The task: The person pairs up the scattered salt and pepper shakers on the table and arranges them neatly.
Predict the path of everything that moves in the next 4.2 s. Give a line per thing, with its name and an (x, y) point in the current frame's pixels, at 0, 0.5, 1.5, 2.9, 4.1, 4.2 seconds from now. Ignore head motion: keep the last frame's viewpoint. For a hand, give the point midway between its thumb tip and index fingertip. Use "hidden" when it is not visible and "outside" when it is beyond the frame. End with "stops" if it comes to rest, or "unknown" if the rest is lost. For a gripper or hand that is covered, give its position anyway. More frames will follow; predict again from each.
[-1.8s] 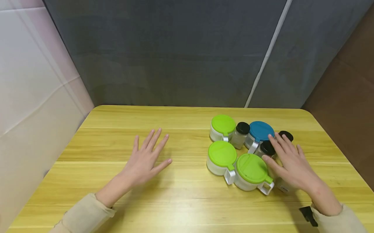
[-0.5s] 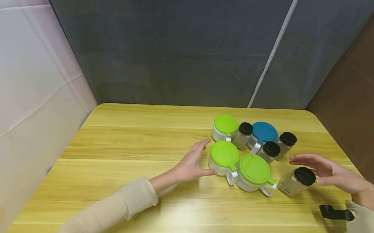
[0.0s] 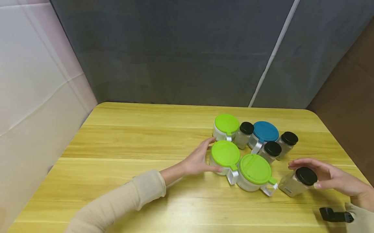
green-lidded seasoning pot: (224, 159) (224, 158) (225, 159) (198, 154) (172, 149) (170, 149)
black-capped glass shaker: (298, 181) (298, 180) (299, 180) (306, 169) (283, 144) (274, 144)
left hand: (210, 152) (214, 153) (216, 153) (190, 149) (164, 143) (162, 144)
right hand: (293, 172) (292, 174) (288, 176) (295, 161) (274, 132) (265, 132)

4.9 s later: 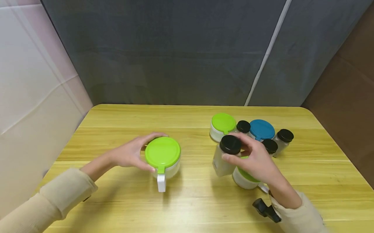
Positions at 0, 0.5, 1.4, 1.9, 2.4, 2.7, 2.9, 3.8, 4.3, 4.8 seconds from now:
green-lidded seasoning pot: (163, 159) (164, 164) (165, 158) (162, 153) (163, 151) (163, 150) (163, 150) (160, 146) (159, 140) (158, 136)
black-capped glass shaker: (227, 155) (211, 163) (197, 156) (190, 149) (187, 148) (186, 147) (185, 147) (182, 144) (179, 138) (178, 134)
left hand: (155, 152) (156, 159) (156, 153) (154, 146) (155, 146) (155, 145) (154, 145) (148, 142) (146, 136) (145, 131)
right hand: (216, 147) (199, 155) (184, 148) (178, 142) (174, 141) (173, 141) (172, 140) (169, 137) (167, 131) (166, 127)

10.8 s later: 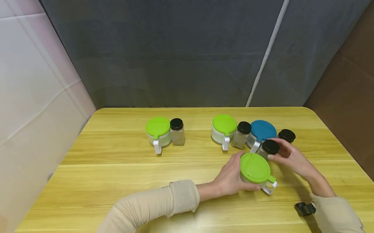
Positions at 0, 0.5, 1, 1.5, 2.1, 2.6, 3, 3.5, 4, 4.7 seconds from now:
green flip-lid seasoning pot: (255, 172) (255, 172) (254, 173) (242, 170) (221, 169) (202, 170) (184, 169) (169, 173) (161, 176) (152, 179)
black-capped glass shaker: (268, 151) (268, 151) (268, 151) (267, 154) (271, 153) (272, 153) (272, 153) (262, 155) (243, 158) (215, 164)
left hand: (244, 167) (244, 168) (243, 168) (232, 166) (210, 164) (190, 164) (174, 163) (159, 166) (151, 169) (141, 172)
right hand: (260, 147) (259, 147) (260, 147) (260, 146) (266, 145) (267, 145) (266, 146) (256, 148) (236, 150) (207, 158)

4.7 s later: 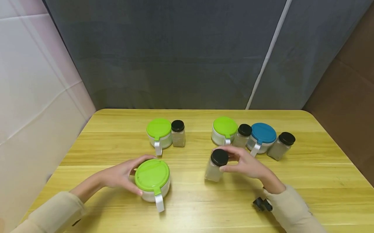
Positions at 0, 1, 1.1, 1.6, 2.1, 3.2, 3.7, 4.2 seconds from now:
green flip-lid seasoning pot: (153, 181) (150, 182) (150, 182) (150, 182) (149, 179) (144, 176) stops
black-capped glass shaker: (216, 165) (187, 174) (184, 175) (176, 177) (174, 178) (169, 177) stops
left hand: (143, 173) (140, 176) (140, 176) (139, 176) (135, 174) (130, 169) stops
right hand: (209, 159) (179, 169) (175, 170) (166, 173) (164, 173) (157, 172) (157, 172) (160, 170)

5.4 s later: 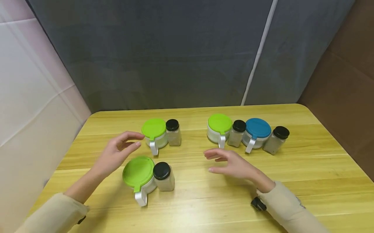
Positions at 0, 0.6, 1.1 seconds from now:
left hand: (135, 140) (166, 141) (186, 129)
right hand: (198, 161) (229, 152) (241, 141)

